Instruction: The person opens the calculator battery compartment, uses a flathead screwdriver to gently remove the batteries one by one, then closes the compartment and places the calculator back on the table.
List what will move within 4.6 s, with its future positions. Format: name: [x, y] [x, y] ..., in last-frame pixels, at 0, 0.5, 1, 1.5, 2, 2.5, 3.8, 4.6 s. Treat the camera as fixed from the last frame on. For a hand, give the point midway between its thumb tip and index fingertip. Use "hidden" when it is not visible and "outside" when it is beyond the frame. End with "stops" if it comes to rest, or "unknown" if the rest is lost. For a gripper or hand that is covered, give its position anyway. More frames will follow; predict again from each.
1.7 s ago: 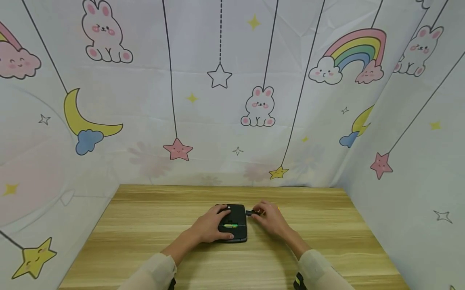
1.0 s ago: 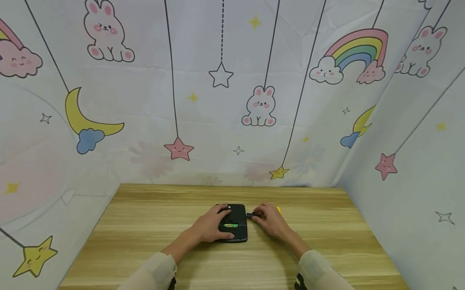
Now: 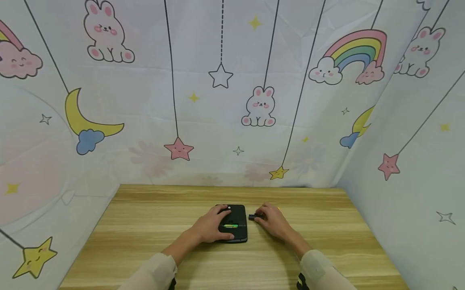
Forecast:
right hand: [251, 215] [250, 216] [250, 216] [251, 216] [252, 216] [254, 214] [263, 209] [269, 209]

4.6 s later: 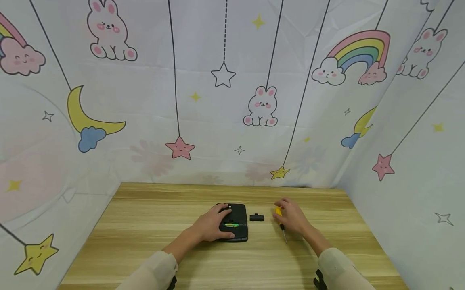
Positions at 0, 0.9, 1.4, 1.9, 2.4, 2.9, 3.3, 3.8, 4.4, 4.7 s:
yellow-handled screwdriver: [280, 219] [280, 219] [282, 220] [283, 218] [282, 215] [282, 213] [280, 210] [278, 207] [275, 205] [273, 205]
right hand: [269, 208] [272, 210] [274, 212] [276, 210] [276, 206] [275, 204] [273, 201] [271, 197] [268, 196] [266, 196]

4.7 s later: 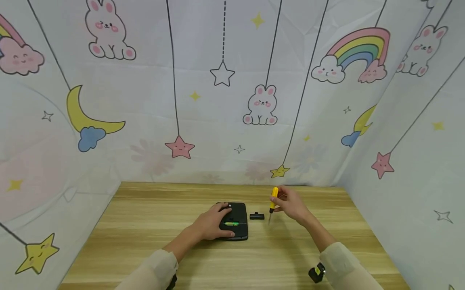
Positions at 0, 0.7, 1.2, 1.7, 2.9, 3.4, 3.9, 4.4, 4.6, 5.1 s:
yellow-handled screwdriver: [272, 204] [266, 202] [264, 201] [260, 200] [255, 202] [252, 203] [250, 203] [247, 203] [246, 205] [241, 207]
right hand: [266, 195] [260, 194] [258, 193] [255, 194] [249, 195] [247, 196] [244, 198] [240, 199] [239, 200] [233, 203]

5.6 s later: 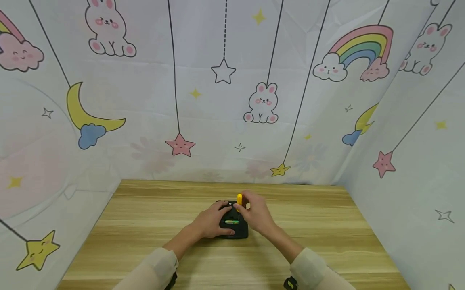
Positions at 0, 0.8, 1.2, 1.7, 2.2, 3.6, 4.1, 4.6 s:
yellow-handled screwdriver: [239, 207] [246, 206] [250, 204] [250, 205] [243, 207] [255, 205] [254, 203] [253, 200]
right hand: [231, 203] [240, 200] [246, 198] [244, 199] [237, 202] [251, 198] [250, 194] [252, 191]

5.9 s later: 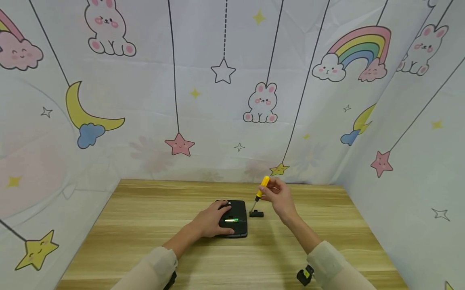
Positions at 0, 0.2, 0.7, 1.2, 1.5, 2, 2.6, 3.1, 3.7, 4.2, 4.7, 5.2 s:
yellow-handled screwdriver: [261, 192] [261, 192] [265, 192] [268, 193] [269, 194] [271, 194] [273, 197] [276, 199] [275, 204] [273, 208] [273, 210] [273, 212]
right hand: [256, 184] [257, 184] [261, 182] [263, 184] [264, 183] [265, 184] [267, 186] [269, 188] [269, 194] [267, 197] [266, 201] [266, 202]

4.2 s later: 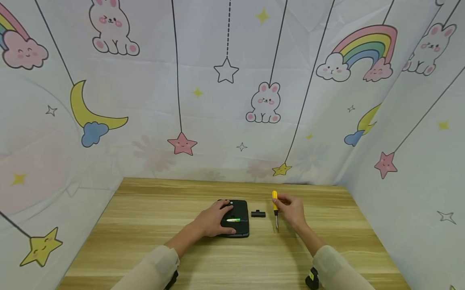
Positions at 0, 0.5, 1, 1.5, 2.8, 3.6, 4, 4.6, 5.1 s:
yellow-handled screwdriver: [275, 208] [275, 210] [275, 212] [275, 214] [275, 215] [275, 215] [274, 215] [274, 219] [274, 219]
right hand: [269, 197] [268, 201] [268, 202] [269, 204] [269, 208] [269, 208] [269, 206] [265, 203] [259, 203]

